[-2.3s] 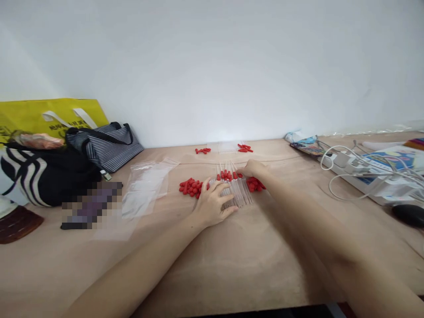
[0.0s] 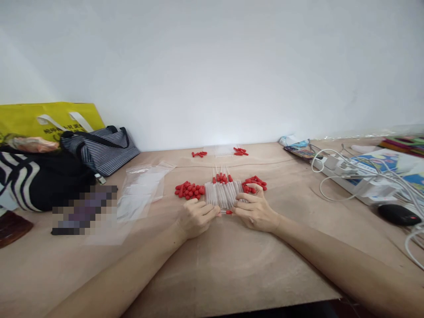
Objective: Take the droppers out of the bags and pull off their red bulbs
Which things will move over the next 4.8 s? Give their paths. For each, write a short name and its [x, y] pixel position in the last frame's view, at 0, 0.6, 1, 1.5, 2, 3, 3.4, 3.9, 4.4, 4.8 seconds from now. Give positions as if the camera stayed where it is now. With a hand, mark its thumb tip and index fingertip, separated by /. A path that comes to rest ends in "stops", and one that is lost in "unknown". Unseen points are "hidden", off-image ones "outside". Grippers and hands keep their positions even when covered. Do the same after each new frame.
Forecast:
clear dropper tube: [221, 212] [204, 185] [207, 187] [206, 196] hidden hidden hidden hidden hidden hidden
red dropper bulb: [229, 212] [255, 174] [259, 178] [264, 182] hidden hidden hidden hidden hidden hidden
clear dropper tube: hidden hidden hidden [227, 170] [227, 170] [224, 169] [222, 199] [220, 210] [219, 211] [205, 201]
red dropper bulb: hidden hidden hidden [230, 178] [230, 178] [228, 179] [235, 200] [228, 211] [227, 212] [240, 200]
left hand: [220, 213]/[218, 213] [199, 193]/[206, 182] [206, 193]/[210, 191] [202, 198]/[209, 190] [198, 198]/[204, 197] [201, 199]/[204, 195] [215, 207]/[215, 195] [217, 208]/[216, 209] [216, 208]/[215, 210] [201, 204]/[202, 205]
right hand: [237, 209]/[234, 215] [258, 176]/[254, 175] [255, 179]/[257, 179] [254, 179]/[255, 180] [250, 172]/[250, 175] [226, 172]/[230, 177] [234, 201]/[239, 203] [229, 212]/[231, 211] [230, 212]/[231, 214] [240, 203]/[240, 206]

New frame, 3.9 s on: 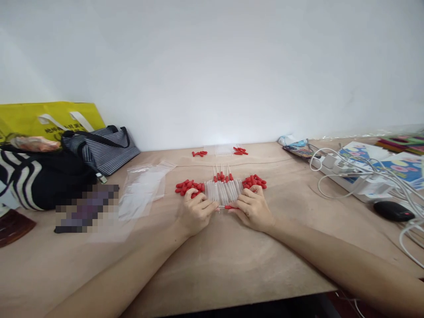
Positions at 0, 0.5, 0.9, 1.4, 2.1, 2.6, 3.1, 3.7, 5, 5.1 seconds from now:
clear dropper tube: [221, 207] [220, 208] [206, 199] [203, 184] [208, 194] hidden hidden hidden hidden hidden
red dropper bulb: [229, 208] [228, 209] [240, 198] [255, 163] [250, 176] hidden hidden hidden hidden hidden
clear dropper tube: hidden hidden hidden [228, 169] [228, 169] [227, 169] [234, 160] [225, 194] [203, 187] [202, 183]
red dropper bulb: hidden hidden hidden [231, 177] [231, 177] [228, 178] [240, 167] [238, 195] [248, 186] [253, 178]
left hand: [218, 205]/[217, 207] [217, 205]/[216, 208] [203, 201]/[203, 203] [198, 193]/[205, 184] [210, 198]/[211, 192] [202, 193]/[205, 192] [218, 214]/[213, 190] [220, 205]/[214, 184] [193, 197]/[199, 190] [195, 193]/[201, 184]
right hand: [229, 209]/[232, 208] [231, 209]/[232, 211] [240, 200]/[240, 203] [256, 165]/[256, 162] [245, 170]/[250, 175] [229, 176]/[230, 173] [241, 169]/[241, 161] [246, 199]/[233, 193] [253, 190]/[246, 182] [253, 184]/[248, 175]

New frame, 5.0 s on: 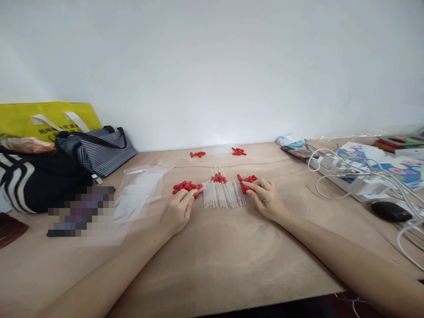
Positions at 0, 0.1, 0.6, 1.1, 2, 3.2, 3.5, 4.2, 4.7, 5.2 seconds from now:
clear dropper tube: [201, 188] [199, 185] [202, 187] [205, 196] hidden hidden hidden hidden hidden hidden
red dropper bulb: [246, 187] [251, 179] [241, 168] hidden hidden hidden hidden hidden hidden hidden
clear dropper tube: hidden hidden [220, 171] [220, 171] [220, 171] [222, 204] [220, 208] [207, 191] [221, 184] [226, 189]
red dropper bulb: hidden hidden [224, 180] [224, 180] [223, 180] [232, 203] [227, 207] [241, 191] [265, 174] [260, 175]
left hand: [190, 199]/[197, 191] [192, 195]/[199, 185] [201, 193]/[205, 193] [205, 198]/[207, 193] [202, 196]/[205, 191] [215, 204]/[219, 204] [219, 208]/[221, 206] [204, 199]/[208, 191] [219, 190]/[224, 190] [227, 195]/[230, 195]
right hand: [251, 192]/[244, 183] [252, 185]/[246, 176] [245, 169]/[243, 170] [238, 168]/[242, 174] [224, 173]/[227, 175] [232, 204]/[232, 203] [231, 206]/[232, 210] [243, 194]/[241, 193] [260, 175]/[258, 174] [258, 175]/[254, 173]

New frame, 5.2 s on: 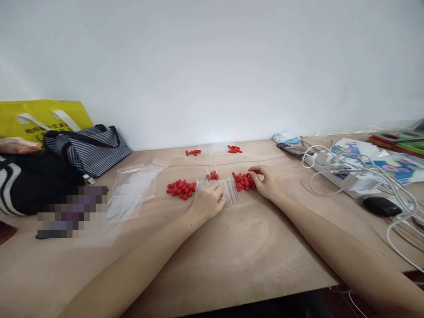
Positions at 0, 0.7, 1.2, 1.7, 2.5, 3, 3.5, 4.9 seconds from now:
clear dropper tube: [214, 168] [214, 168] [210, 169] [220, 196] [216, 204] [207, 200] [220, 185] hidden
red dropper bulb: [216, 176] [216, 176] [212, 176] [234, 195] [224, 204] [238, 193] [256, 168] [259, 174]
left hand: [222, 193]/[224, 193] [200, 203]/[202, 195] [200, 202]/[202, 197] [208, 202]/[210, 185] [216, 203]/[219, 203] [207, 200]/[208, 201] [216, 193]/[225, 188] [199, 206]/[195, 211]
right hand: [252, 174]/[249, 171] [227, 170]/[229, 173] [216, 171]/[220, 173] [236, 196]/[237, 196] [226, 204]/[229, 205] [239, 196]/[238, 197] [258, 170]/[259, 166] [256, 169]/[255, 172]

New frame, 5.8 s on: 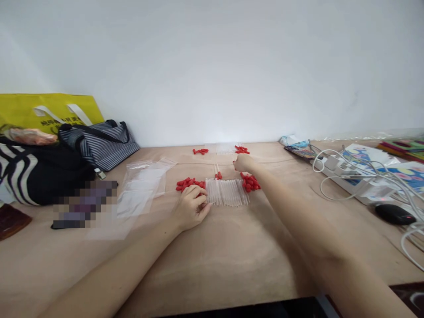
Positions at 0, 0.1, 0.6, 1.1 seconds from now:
clear dropper with red bulb: [234, 163] [237, 150] [230, 196] [229, 202]
left hand: [209, 203]/[203, 209] [210, 203]/[206, 207] [214, 201]/[215, 187] [222, 202]/[225, 201]
right hand: [235, 162]/[237, 164] [241, 162]/[241, 163] [241, 198]/[239, 197] [235, 202]/[231, 197]

